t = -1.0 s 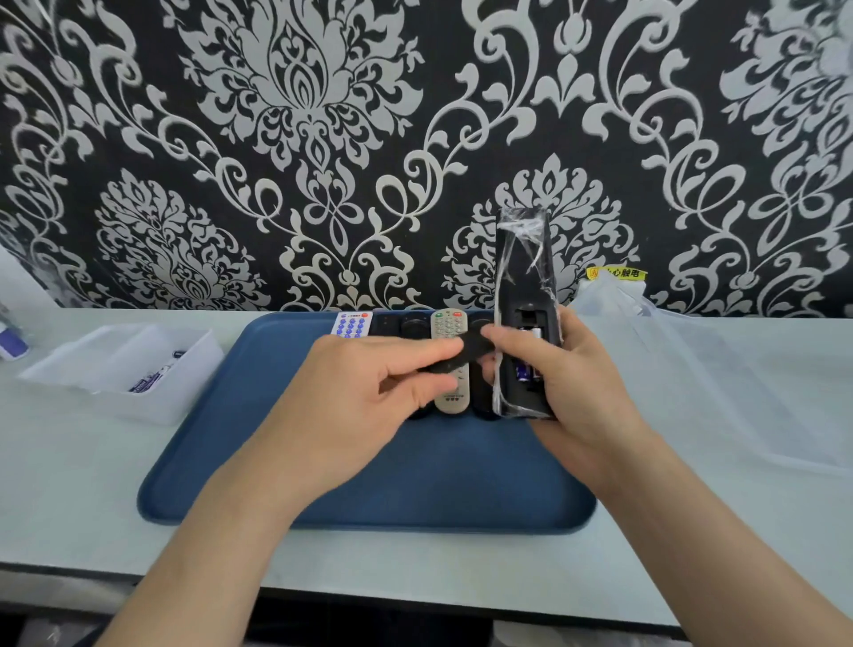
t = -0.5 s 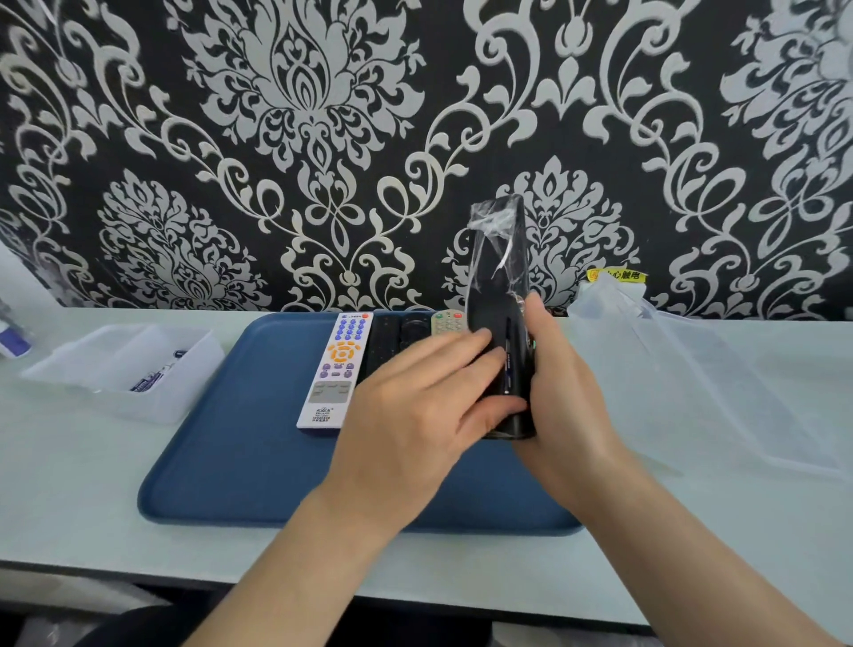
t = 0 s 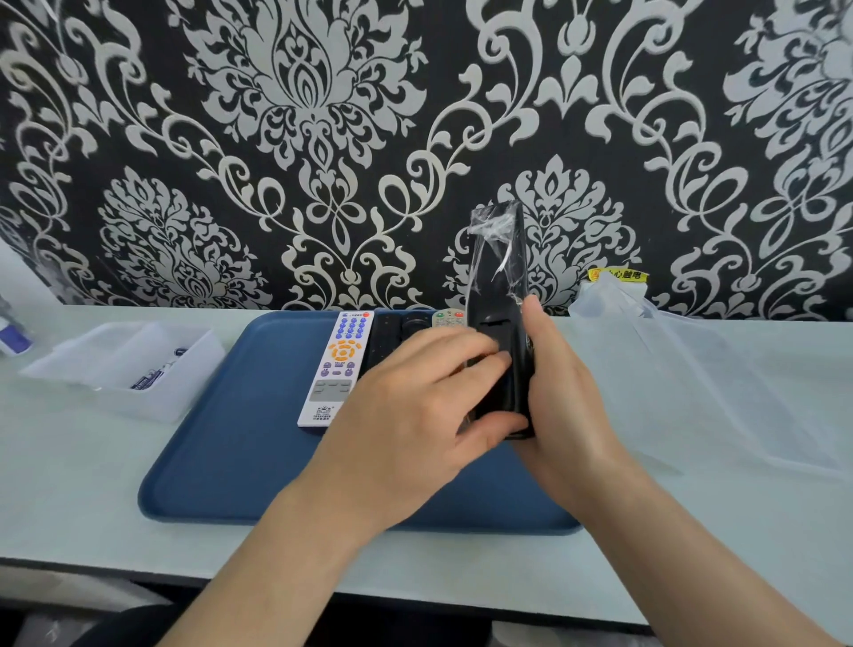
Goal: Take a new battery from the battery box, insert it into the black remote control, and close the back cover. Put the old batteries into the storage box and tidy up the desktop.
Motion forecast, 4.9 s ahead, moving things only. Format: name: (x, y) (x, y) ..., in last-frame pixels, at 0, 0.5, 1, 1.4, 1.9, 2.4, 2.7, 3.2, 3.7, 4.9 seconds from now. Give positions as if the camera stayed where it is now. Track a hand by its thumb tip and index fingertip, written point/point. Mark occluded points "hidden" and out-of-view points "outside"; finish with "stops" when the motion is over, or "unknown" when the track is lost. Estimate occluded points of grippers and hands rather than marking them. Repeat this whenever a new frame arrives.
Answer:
black remote control in plastic wrap: (498, 321) (497, 322) (491, 311) (469, 327) (475, 325) (492, 298) (488, 301) (489, 313) (414, 338) (286, 384)
black battery cover: (496, 363) (498, 363) (469, 340) (472, 390) (482, 382) (500, 387) (493, 361) (501, 382) hidden hidden
left hand: (515, 400)/(494, 348) (502, 373)/(507, 335) (439, 361)/(448, 318) (447, 359)/(488, 359) (483, 380)/(489, 314) (519, 392)/(519, 314) (512, 365)/(514, 285) (510, 357)/(498, 320) (411, 345)/(413, 306) (64, 343)/(31, 313)
right hand: (524, 284)/(489, 288) (517, 296)/(467, 314) (520, 293)/(467, 324) (505, 296)/(445, 336) (515, 297)/(455, 326) (535, 270)/(475, 286) (538, 273)/(467, 303) (530, 283)/(469, 301) (417, 326)/(391, 322) (171, 406)/(228, 309)

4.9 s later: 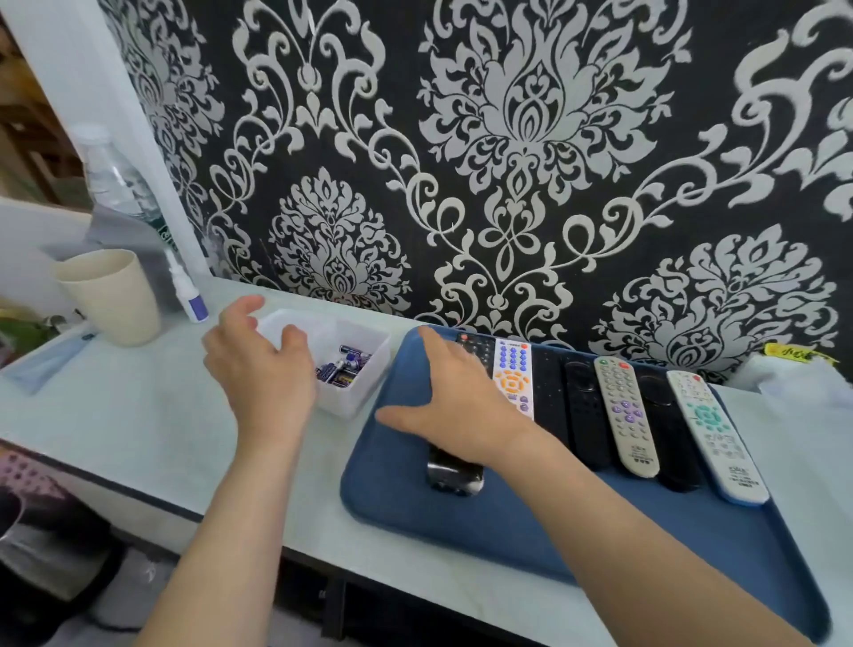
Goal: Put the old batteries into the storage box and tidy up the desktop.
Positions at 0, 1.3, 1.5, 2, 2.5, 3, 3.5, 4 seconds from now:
long clear plastic storage box: (810, 434) (810, 434) (810, 434) (783, 457) (776, 458) (777, 445) (717, 420) (717, 415)
left hand: (284, 331)/(259, 299) (354, 350)/(351, 329) (478, 349)/(505, 333) outside outside outside outside/(849, 431) (834, 497)/(831, 438)
right hand: (375, 411)/(419, 324) (370, 376)/(379, 309) (508, 361)/(491, 345) outside outside outside outside/(821, 445) (835, 479)/(825, 441)

